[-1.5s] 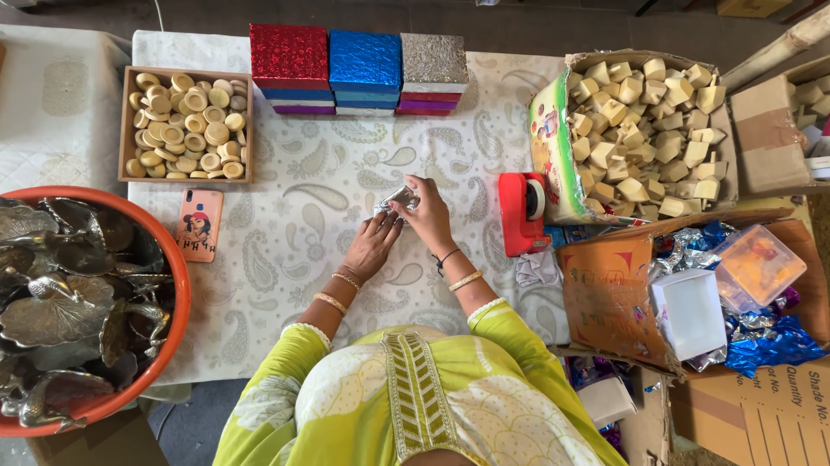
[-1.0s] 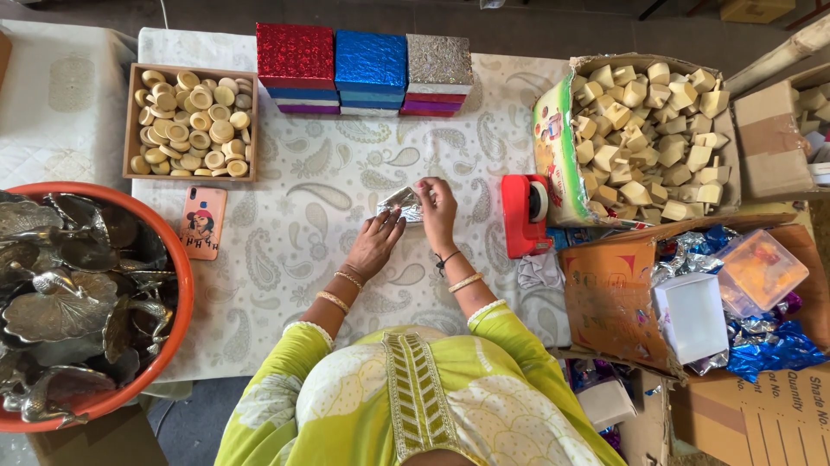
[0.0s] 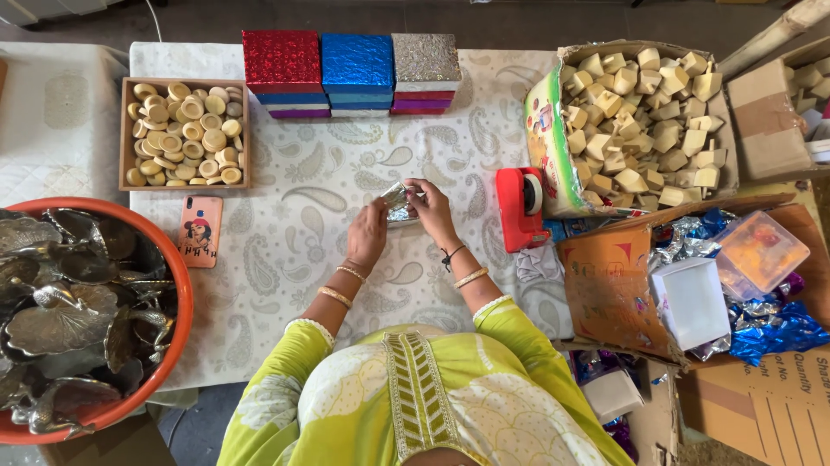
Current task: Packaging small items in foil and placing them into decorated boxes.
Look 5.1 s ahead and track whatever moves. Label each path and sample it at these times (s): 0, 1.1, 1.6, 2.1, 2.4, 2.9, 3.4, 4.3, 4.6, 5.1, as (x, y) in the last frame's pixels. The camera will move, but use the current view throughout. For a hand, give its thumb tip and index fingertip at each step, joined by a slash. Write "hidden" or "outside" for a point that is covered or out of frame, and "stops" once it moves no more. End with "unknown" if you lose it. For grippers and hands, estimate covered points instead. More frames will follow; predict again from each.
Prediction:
left hand: (385, 212)/(383, 202) (382, 201)/(387, 200) (392, 207)/(386, 195) (386, 216)/(389, 212) (387, 225)/(391, 213) (387, 229)/(400, 209) stops
right hand: (407, 194)/(405, 182) (408, 198)/(403, 196) (402, 206)/(400, 194) (407, 213)/(407, 210) (409, 229)/(411, 217) (411, 224)/(408, 214) (449, 214)/(449, 209) (541, 223)/(545, 222) (551, 221)/(554, 220) (541, 237)/(548, 236)

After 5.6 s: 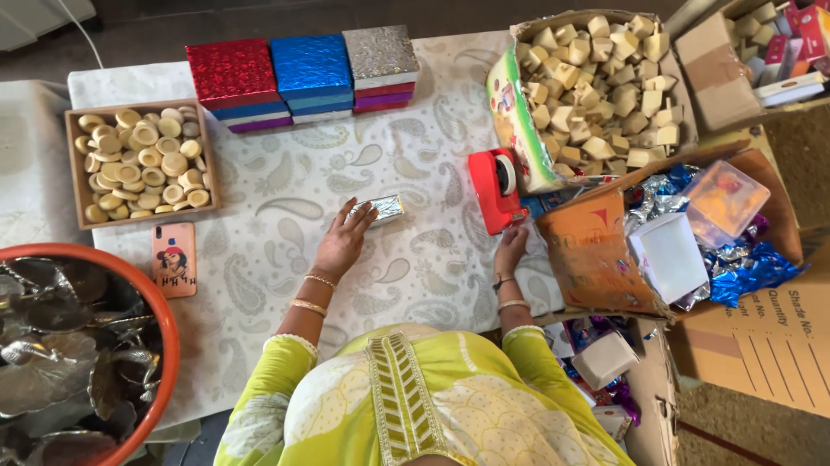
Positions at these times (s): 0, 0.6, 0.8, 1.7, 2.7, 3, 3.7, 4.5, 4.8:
silver foil-wrapped box: (379, 210) (367, 211) (366, 212) (376, 209) (383, 229) (382, 232) (280, 144) (229, 61) (229, 62)
left hand: (358, 233)/(375, 211) (356, 237)/(372, 215) (357, 236)/(370, 216) (356, 233)/(368, 217) (399, 279)/(403, 257) (348, 242)/(333, 222) (257, 164)/(244, 159) (203, 66)/(193, 72) (201, 70)/(188, 72)
right hand: (512, 228)/(514, 227) (377, 214)/(382, 210) (374, 209)/(381, 208) (384, 217)/(389, 198) (406, 239)/(408, 240) (409, 238)/(400, 224) (409, 256)/(407, 232) stops

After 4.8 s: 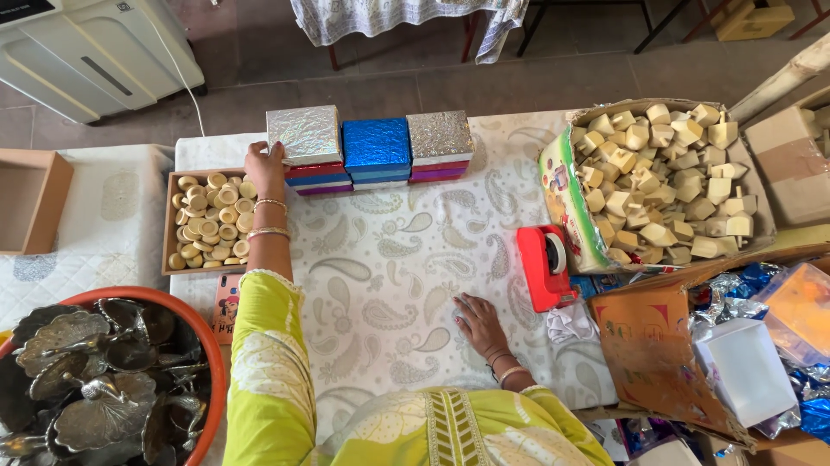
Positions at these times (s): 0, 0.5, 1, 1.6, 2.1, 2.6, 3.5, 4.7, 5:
wooden spinning top: hidden hidden hidden hidden hidden hidden (454, 289) (463, 250) (463, 250)
wooden spinning top: hidden hidden hidden hidden hidden hidden (463, 317) (457, 273) (457, 273)
left hand: (280, 141)/(269, 142) (359, 180)/(331, 165) (404, 361)/(405, 344) (403, 358)/(401, 330) (408, 359)/(406, 330) (409, 358)/(405, 330) (408, 358)/(405, 330) (370, 365)/(368, 342) (317, 320)/(316, 317)
right hand: (457, 318)/(455, 296) (459, 318)/(456, 297) (465, 315)/(462, 296) (510, 283)/(512, 273) (604, 200)/(629, 184) (649, 185)/(669, 181) (459, 289)/(462, 289) (468, 306)/(471, 294) (468, 305)/(471, 294)

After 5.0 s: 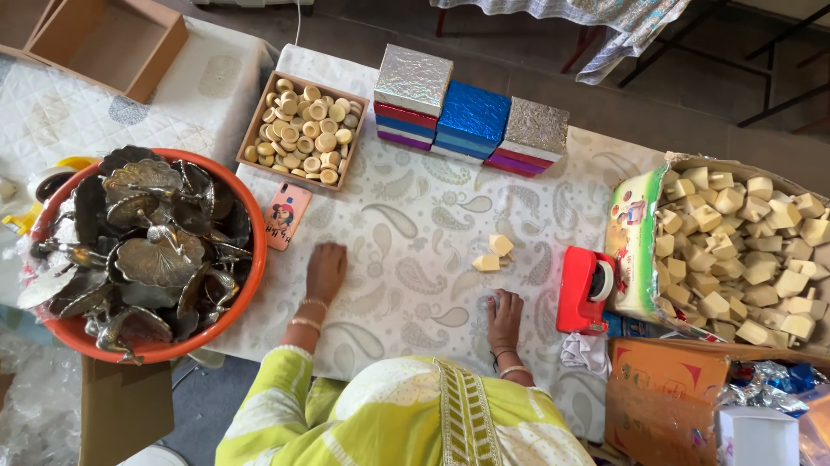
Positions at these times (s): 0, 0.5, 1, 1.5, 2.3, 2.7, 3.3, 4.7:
crumpled white cloth: (584, 352) (584, 352) (584, 352) (584, 352) (584, 352) (584, 352) (584, 352) (484, 320)
left hand: (345, 255)/(345, 251) (335, 154)/(330, 121) (303, 143)/(308, 143) (288, 140)/(308, 148) (346, 152)/(341, 146) (342, 151)/(339, 150) (432, 273)/(428, 270) (472, 325)/(480, 314)
right hand: (489, 298)/(496, 290) (491, 299)/(497, 291) (491, 300)/(497, 291) (492, 300)/(498, 292) (493, 301)/(499, 292) (498, 300)/(505, 292) (499, 300)/(506, 291) (476, 336)/(488, 317)

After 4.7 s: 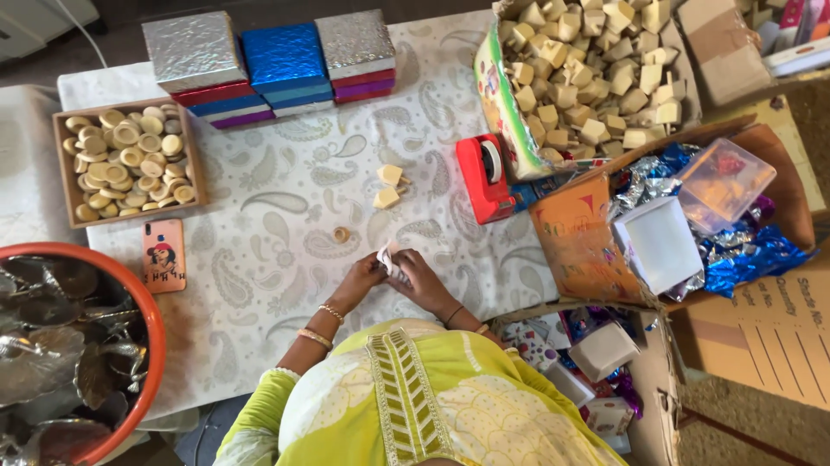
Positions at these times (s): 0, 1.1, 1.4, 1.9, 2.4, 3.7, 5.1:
round wooden piece: hidden hidden (371, 273) (328, 257) (331, 256) (314, 249) (318, 241)
crumpled white cloth: (390, 263) (386, 264) (387, 246) (353, 212) (338, 240) (426, 242) (500, 232)
left hand: (388, 271)/(393, 258) (382, 274)/(391, 271) (368, 272)/(375, 270) (331, 263)/(321, 250) (335, 267)/(322, 245) (326, 256)/(311, 240) (327, 253)/(311, 230)
right hand: (390, 282)/(392, 259) (383, 274)/(381, 262) (385, 253)/(391, 241) (368, 214)/(348, 200) (349, 241)/(336, 234) (439, 246)/(445, 232) (565, 420)/(579, 427)

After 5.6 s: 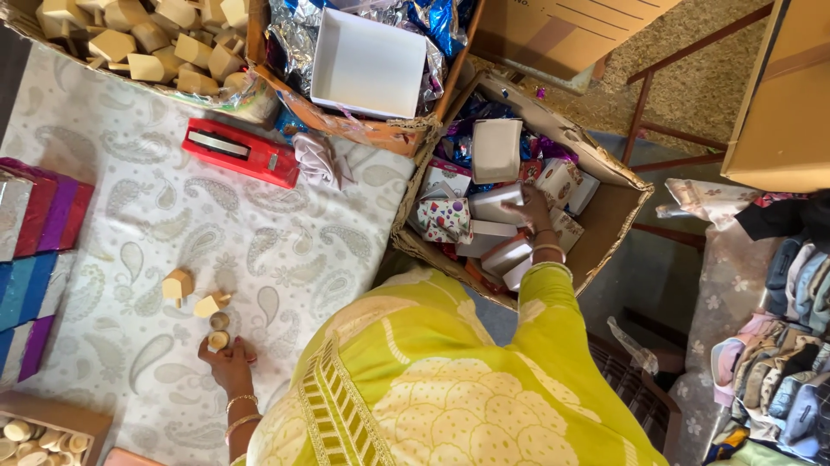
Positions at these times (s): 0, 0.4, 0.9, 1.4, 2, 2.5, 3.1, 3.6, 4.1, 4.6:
crumpled white cloth: (318, 160) (318, 160) (318, 160) (318, 160) (318, 160) (318, 160) (318, 160) (318, 160) (318, 160) (320, 188)
small open white box: (498, 205) (530, 204) (520, 178) (355, 248) (315, 258) (308, 257) (286, 265) (250, 289) (243, 280) (243, 280)
colorful patterned box lid: (444, 219) (444, 219) (444, 219) (444, 219) (445, 225) (434, 218) (387, 200) (243, 259) (290, 275) (277, 265)
left hand: (240, 341)/(207, 337) (239, 343)/(206, 343) (238, 347)/(204, 348) (300, 285)/(287, 254) (318, 297)/(309, 283) (297, 290)/(308, 286) (290, 302)/(292, 300) (280, 296)/(268, 287) (278, 293)/(269, 290) (267, 285)/(257, 271)
right hand: (499, 208)/(520, 187) (584, 180)/(555, 172) (570, 156)/(535, 153) (385, 198)/(371, 217) (456, 218)/(464, 198) (439, 222)/(442, 205) (406, 204)/(398, 184) (261, 268)/(248, 252) (289, 237)/(284, 245) (321, 190)/(315, 177)

